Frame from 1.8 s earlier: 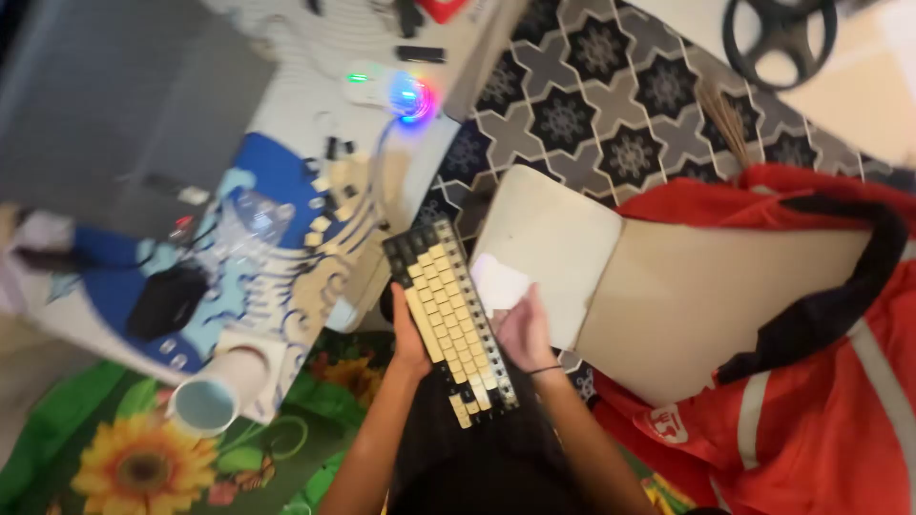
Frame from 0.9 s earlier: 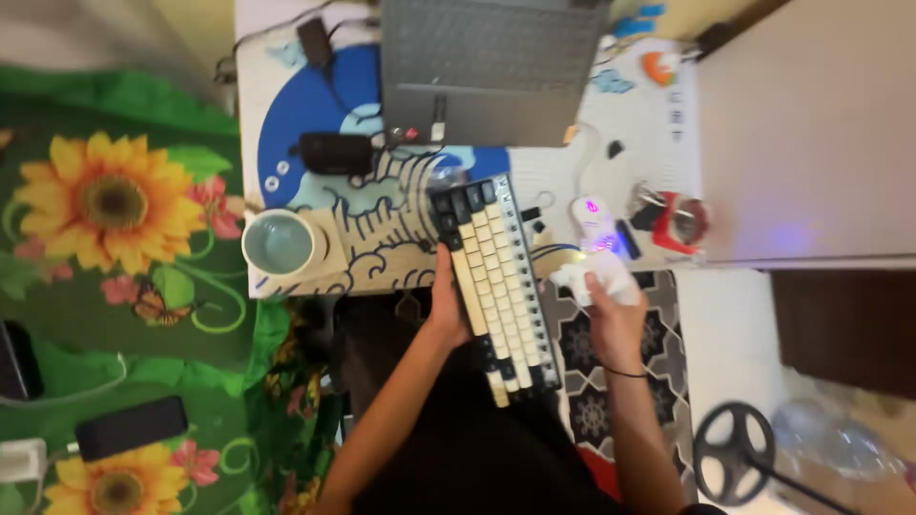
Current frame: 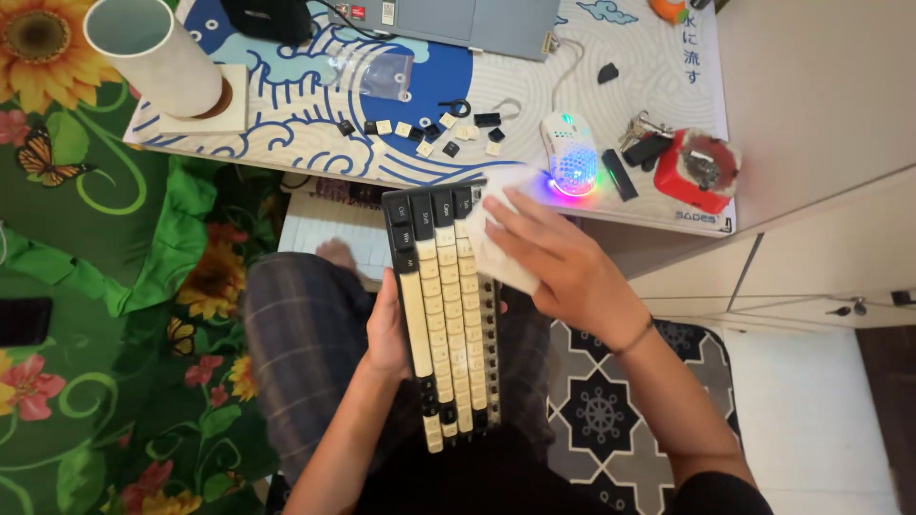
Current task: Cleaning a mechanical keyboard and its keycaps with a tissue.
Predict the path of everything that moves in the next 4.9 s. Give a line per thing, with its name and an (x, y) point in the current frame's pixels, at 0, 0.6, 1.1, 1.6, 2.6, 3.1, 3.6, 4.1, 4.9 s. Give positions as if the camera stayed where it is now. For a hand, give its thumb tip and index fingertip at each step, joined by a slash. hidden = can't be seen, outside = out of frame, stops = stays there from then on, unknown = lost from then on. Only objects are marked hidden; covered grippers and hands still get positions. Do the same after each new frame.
black and cream mechanical keyboard: (445, 315) (497, 278) (492, 249) (464, 254) (419, 221) (433, 245) (428, 240) (437, 252) (429, 245)
white tissue: (508, 229) (591, 222) (567, 201) (534, 170) (538, 201) (516, 217) (509, 211) (476, 216) (482, 248)
left hand: (384, 271)/(459, 262) (438, 234)/(489, 223) (441, 196)/(495, 193) (410, 192)/(474, 196) (369, 166)/(443, 162) (373, 193)/(430, 179) (372, 191)/(438, 183) (380, 206)/(441, 198) (371, 206)/(431, 194)
right hand: (541, 272)/(488, 226) (616, 255)/(590, 217) (596, 237)/(561, 201) (551, 213)/(511, 188) (585, 203)/(561, 181) (546, 200)/(548, 174) (524, 211)/(534, 186) (495, 232)/(473, 206) (507, 275)/(478, 250)

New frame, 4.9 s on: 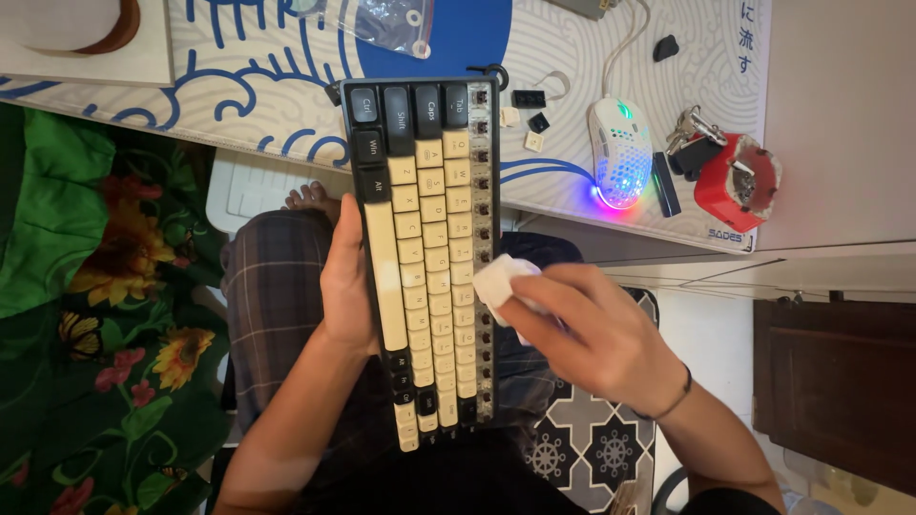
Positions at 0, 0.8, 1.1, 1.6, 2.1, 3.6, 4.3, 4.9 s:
black and cream mechanical keyboard: (426, 262) (408, 259) (404, 271) (366, 229) (363, 232) (347, 260) (340, 262) (335, 260)
white tissue: (508, 289) (487, 284) (491, 284) (484, 295) (488, 289) (498, 274) (497, 275) (501, 288)
left hand: (347, 203)/(430, 189) (315, 195)/(439, 172) (295, 195)/(434, 174) (238, 209)/(402, 144) (242, 238)/(381, 154) (331, 253)/(400, 224) (333, 251)/(410, 234) (247, 282)/(404, 215)
right hand: (535, 323)/(508, 297) (509, 311)/(484, 289) (514, 314)/(490, 294) (485, 323)/(477, 302) (485, 299)/(490, 279) (503, 318)/(464, 296) (495, 308)/(458, 290) (507, 315)/(460, 317)

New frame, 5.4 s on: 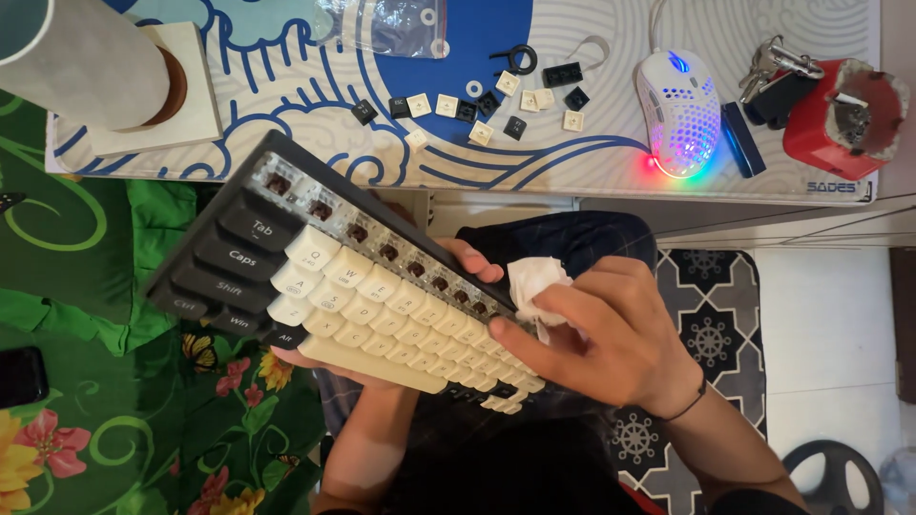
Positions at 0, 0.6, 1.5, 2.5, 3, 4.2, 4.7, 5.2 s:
black and cream mechanical keyboard: (358, 293) (355, 283) (352, 283) (349, 270) (355, 267) (345, 270) (350, 265) (338, 261)
white tissue: (538, 289) (538, 286) (536, 287) (528, 326) (506, 314) (560, 343) (539, 347) (604, 325)
left hand: (382, 269)/(454, 253) (376, 270)/(450, 242) (285, 345)/(432, 229) (263, 317)/(372, 214) (268, 318)/(374, 206) (251, 312)/(366, 206) (259, 307)/(371, 204) (232, 322)/(358, 211)
right hand: (553, 311)/(493, 328) (554, 303)/(493, 325) (522, 319)/(506, 322) (534, 324)/(543, 318) (521, 346)/(494, 319) (574, 343)/(593, 334) (528, 341)/(540, 315) (594, 309)/(584, 280)

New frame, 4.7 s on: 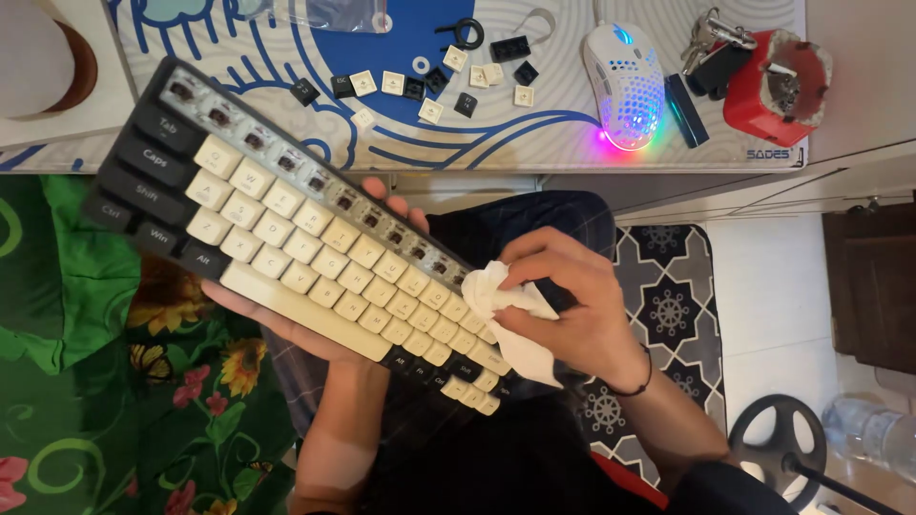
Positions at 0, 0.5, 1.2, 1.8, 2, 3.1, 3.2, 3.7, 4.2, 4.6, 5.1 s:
black and cream mechanical keyboard: (306, 246) (293, 240) (295, 242) (288, 246) (286, 248) hidden hidden hidden hidden hidden hidden
white tissue: (508, 315) (570, 291) (580, 287) (513, 321) (529, 319) (508, 245) (504, 247) (501, 245) (502, 247) (507, 247) (511, 251)
left hand: (207, 297)/(324, 178) (177, 314)/(310, 183) (177, 306)/(301, 184) (175, 307)/(325, 192) (175, 303)/(322, 205) unknown
right hand: (497, 311)/(507, 282) (559, 276)/(548, 249) (596, 284)/(612, 272) (520, 324)/(515, 306) (536, 317)/(537, 298) (498, 281)/(496, 257) (499, 283)/(494, 259) (505, 283)/(489, 251) (504, 283)/(490, 253) (516, 299)/(491, 256) (544, 300)/(493, 261)

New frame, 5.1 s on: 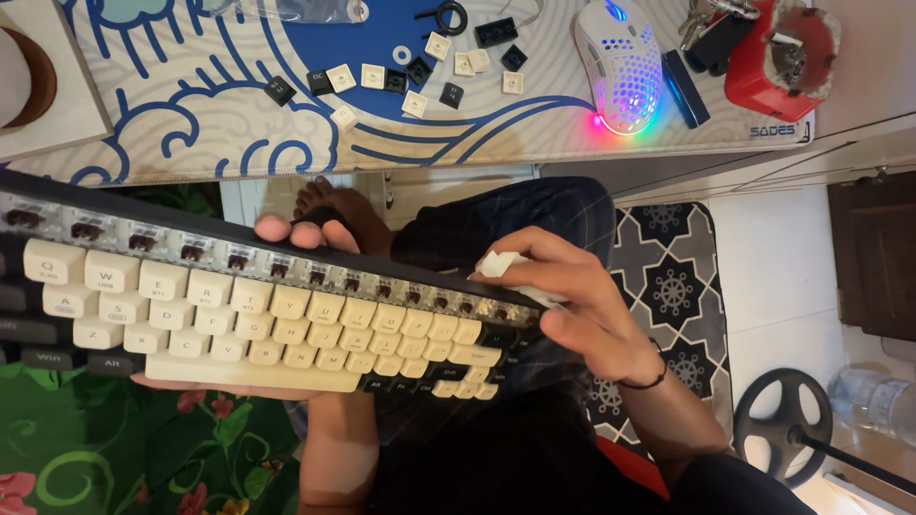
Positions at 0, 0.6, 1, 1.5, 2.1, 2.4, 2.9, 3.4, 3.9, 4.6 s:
black and cream mechanical keyboard: hidden hidden hidden hidden hidden hidden (247, 285) (277, 292) (253, 304) (236, 312)
white tissue: (507, 270) (509, 276) (511, 282) (512, 287) (516, 286) (544, 271) (533, 317) (616, 347) (591, 322) (560, 306)
right hand: (544, 322)/(488, 283) (533, 335)/(494, 288) (519, 326)/(495, 288) (518, 337)/(494, 297) (540, 358)/(490, 299) (564, 310)/(530, 257) (547, 329)/(519, 311) (616, 345)/(636, 331) (602, 323)/(590, 317) (590, 304)/(578, 296)

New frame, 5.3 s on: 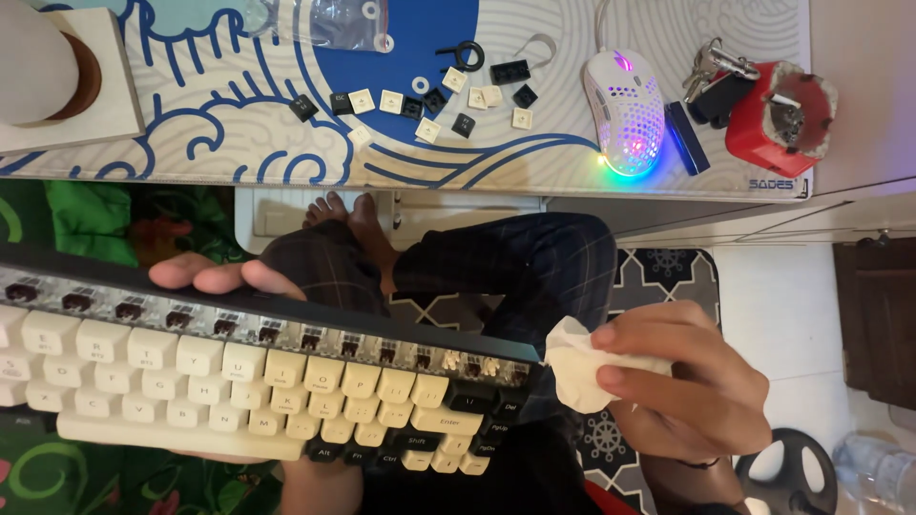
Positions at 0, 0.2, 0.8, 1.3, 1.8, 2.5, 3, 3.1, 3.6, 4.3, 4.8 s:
black and cream mechanical keyboard: (246, 375) (233, 355) (239, 303) (272, 306) (379, 274) (399, 282) (360, 295) (343, 295) (353, 246) (346, 195) (347, 161)
white tissue: (584, 366) (548, 374) (541, 311) (490, 328) (406, 288) (362, 291) (388, 289) (432, 297) (540, 229) (537, 159) (546, 107)
left hand: (248, 247)/(284, 187) (194, 272)/(258, 177) (157, 329)/(239, 209) (191, 376)/(305, 223) (300, 336)/(353, 258) (313, 324)/(393, 258) (258, 328)/(310, 240) (225, 331)/(279, 226) (219, 283)/(264, 186) (232, 260)/(256, 185) (247, 235)/(194, 213)
right hand: (605, 361)/(614, 358) (565, 378)/(560, 379) (550, 323)/(522, 315) (505, 329)/(481, 324) (432, 284)/(434, 286) (392, 311)/(334, 314) (423, 317)/(384, 315) (475, 304)/(461, 307) (567, 238)/(571, 226) (563, 165)/(570, 154) (571, 113)/(576, 102)

